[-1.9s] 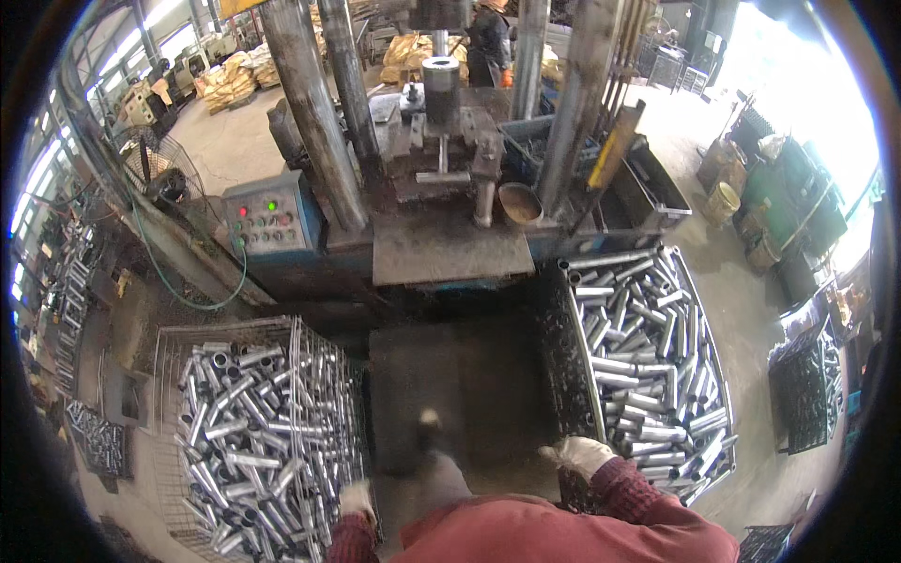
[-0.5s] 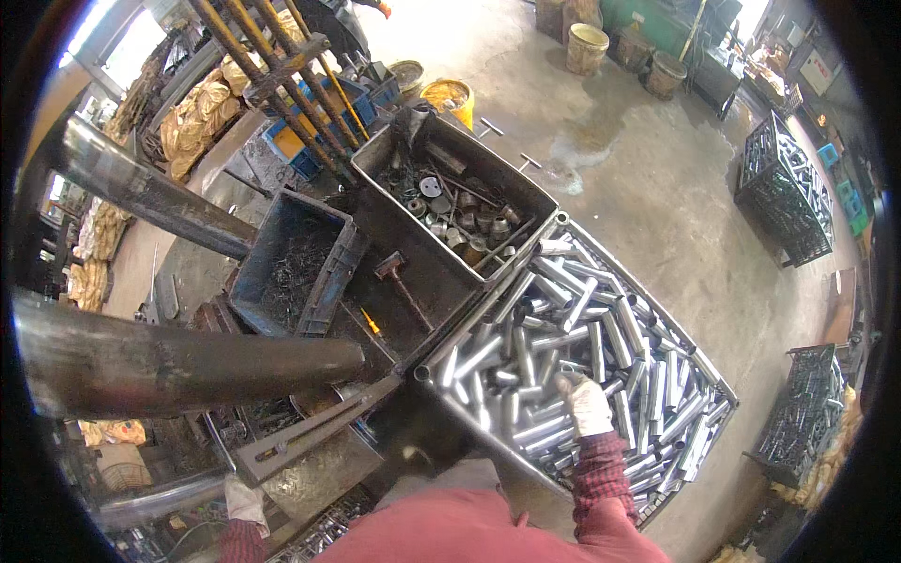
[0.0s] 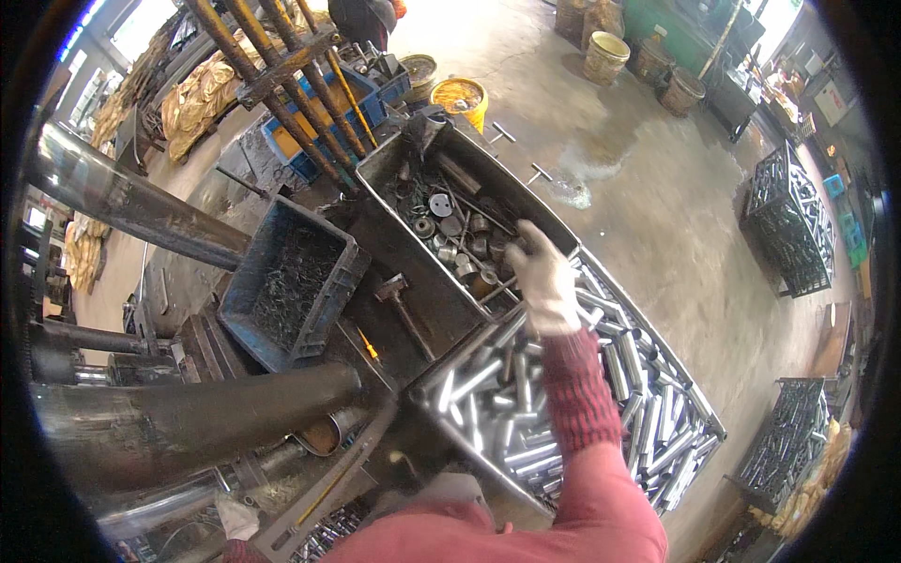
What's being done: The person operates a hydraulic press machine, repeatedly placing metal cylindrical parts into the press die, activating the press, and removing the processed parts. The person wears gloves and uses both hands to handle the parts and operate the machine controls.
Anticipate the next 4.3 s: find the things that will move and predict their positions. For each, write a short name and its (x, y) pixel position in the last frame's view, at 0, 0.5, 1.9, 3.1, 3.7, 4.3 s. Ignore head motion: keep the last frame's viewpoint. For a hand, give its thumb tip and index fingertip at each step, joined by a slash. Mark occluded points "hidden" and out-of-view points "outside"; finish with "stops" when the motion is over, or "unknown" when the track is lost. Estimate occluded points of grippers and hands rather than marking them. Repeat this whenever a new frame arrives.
L-shaped metal hex key: hidden hidden (243, 442) (237, 422) (241, 399) (232, 386)
left hand: (251, 502)/(240, 493) (249, 501)/(242, 492) (277, 502)/(280, 495) (278, 503)/(280, 496) stops
right hand: (515, 249)/(526, 225) (451, 200)/(457, 204) (260, 467)/(285, 452) (251, 434)/(261, 426) (252, 409)/(261, 396) (226, 390)/(254, 381)

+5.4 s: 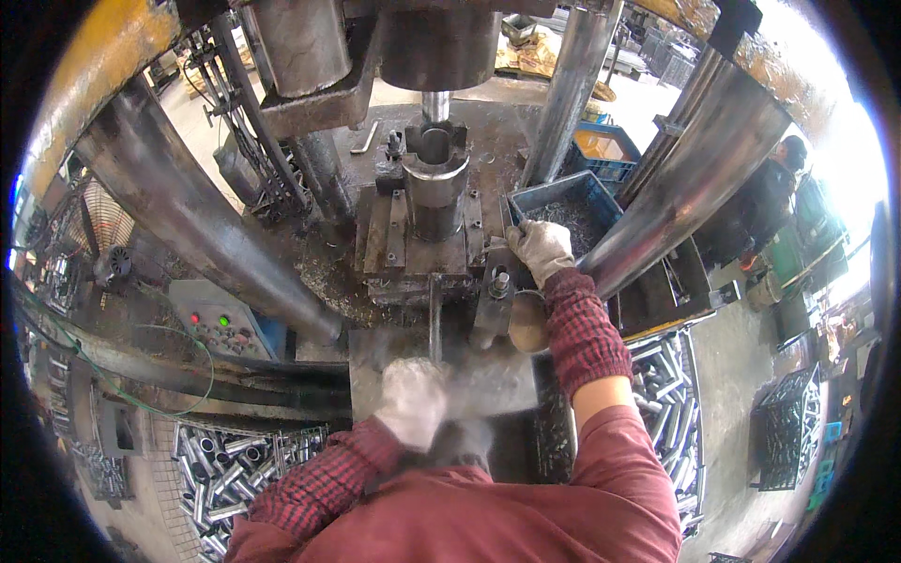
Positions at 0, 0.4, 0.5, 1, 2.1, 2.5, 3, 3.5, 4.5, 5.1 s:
L-shaped metal hex key: (503, 245) (502, 241) (487, 246) (494, 251) (502, 263) (529, 289) (530, 285) (516, 267) (517, 238) (494, 227)
left hand: (430, 408)/(428, 383) (436, 386)/(433, 382) (435, 392)/(432, 384) (439, 381)/(436, 380) stops
right hand: (510, 230)/(523, 236) (510, 221)/(521, 222) (499, 240)/(508, 234) (515, 249)/(517, 249) (500, 262)/(519, 261) (491, 271)/(507, 268) (496, 268)/(507, 264) (518, 267)/(525, 270) (531, 222)/(553, 226) (505, 195)/(509, 196)

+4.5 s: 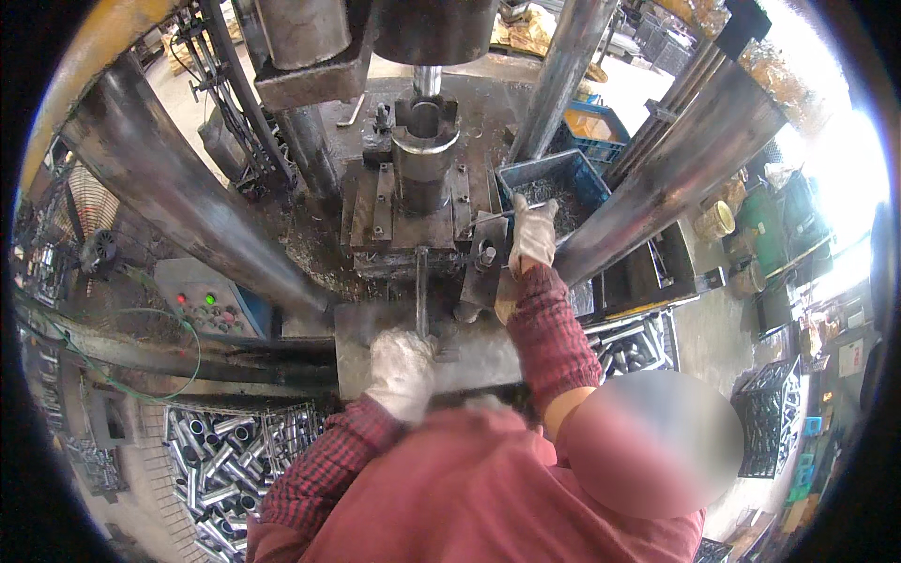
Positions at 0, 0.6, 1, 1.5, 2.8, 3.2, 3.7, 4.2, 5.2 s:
L-shaped metal hex key: (504, 214) (480, 202) (473, 217) (483, 184) (485, 232) (496, 243) (486, 212) (498, 221) (486, 222)
right hand: (518, 198)/(539, 203) (493, 170)/(497, 171) (488, 216)/(493, 210) (511, 208)/(510, 200) (487, 216)/(492, 216) (479, 214)/(486, 213) (496, 231)/(496, 228) (517, 229)/(521, 241) (506, 229)/(510, 238)

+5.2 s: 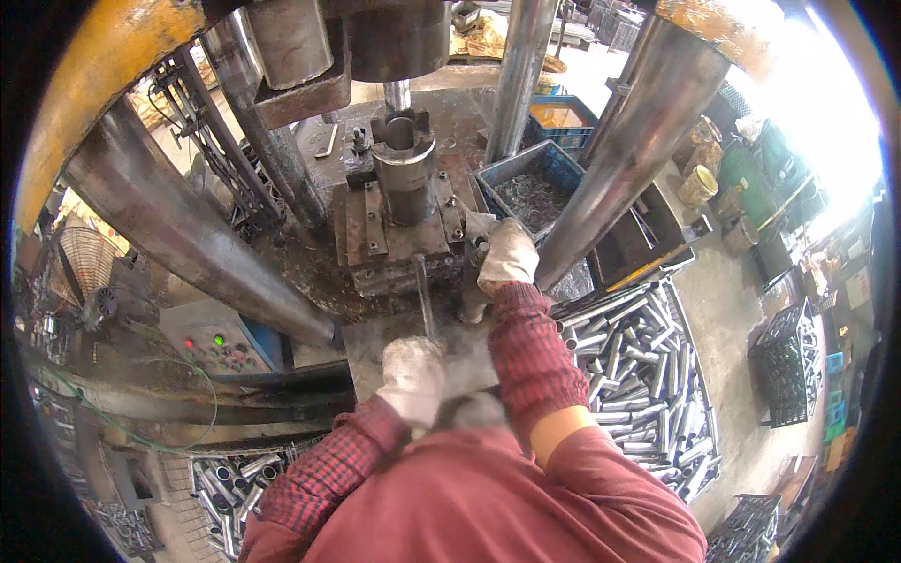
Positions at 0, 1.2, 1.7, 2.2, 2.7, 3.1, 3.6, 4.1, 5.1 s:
L-shaped metal hex key: (474, 222) (476, 211) (485, 218) (479, 215) (482, 213) (486, 219) (484, 212) (485, 203) (467, 193)
right hand: (495, 225)/(500, 234) (495, 230)/(493, 223) (506, 237)/(506, 234) (502, 226)/(506, 229) (507, 235)/(509, 230) (508, 236)/(509, 233) (510, 223)/(514, 223) (510, 203)/(507, 203) (491, 186)/(491, 183)

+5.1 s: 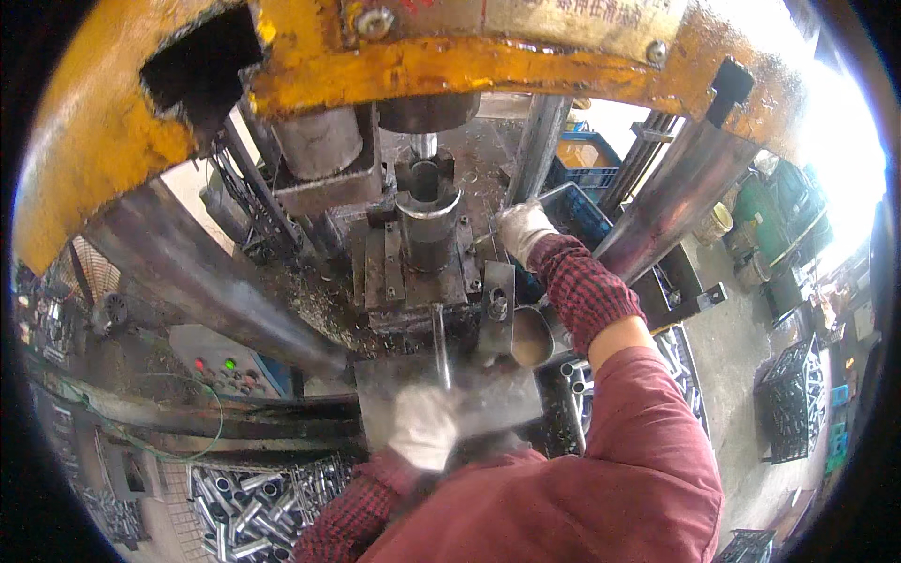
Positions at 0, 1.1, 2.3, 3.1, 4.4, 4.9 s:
L-shaped metal hex key: (487, 235) (486, 272) (491, 240) (476, 215) hidden hidden
right hand: (511, 229)/(511, 226) (499, 265)/(501, 263) (515, 234)/(518, 232) (486, 229)/(491, 225) (489, 232)/(491, 230) (483, 214)/(488, 200)

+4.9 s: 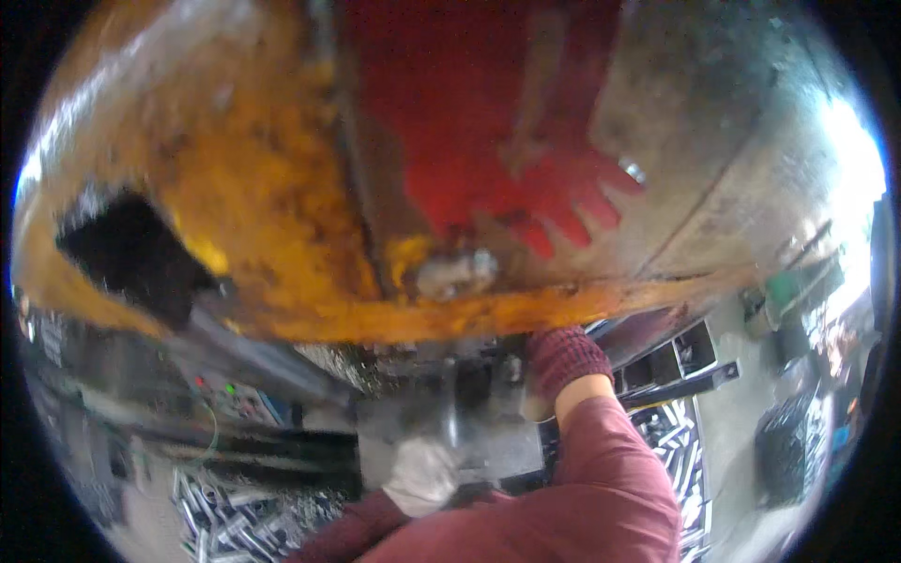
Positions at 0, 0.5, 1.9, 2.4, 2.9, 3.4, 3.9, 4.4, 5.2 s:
L-shaped metal hex key: hidden hidden (520, 231) (531, 290) (520, 308) (513, 302) (513, 296) (505, 302) (514, 283)
left hand: (456, 470)/(448, 468) (454, 462)/(451, 457) (458, 455)/(455, 453) (449, 452)/(448, 450) (455, 456)/(454, 450) stops
right hand: (503, 262)/(509, 247) (509, 242)/(517, 232) (508, 238)/(506, 222) (546, 290)/(538, 275) (538, 310)/(548, 310) (536, 321)/(542, 318) (536, 312)/(542, 311) (524, 315)/(530, 313) (542, 287)/(541, 276)

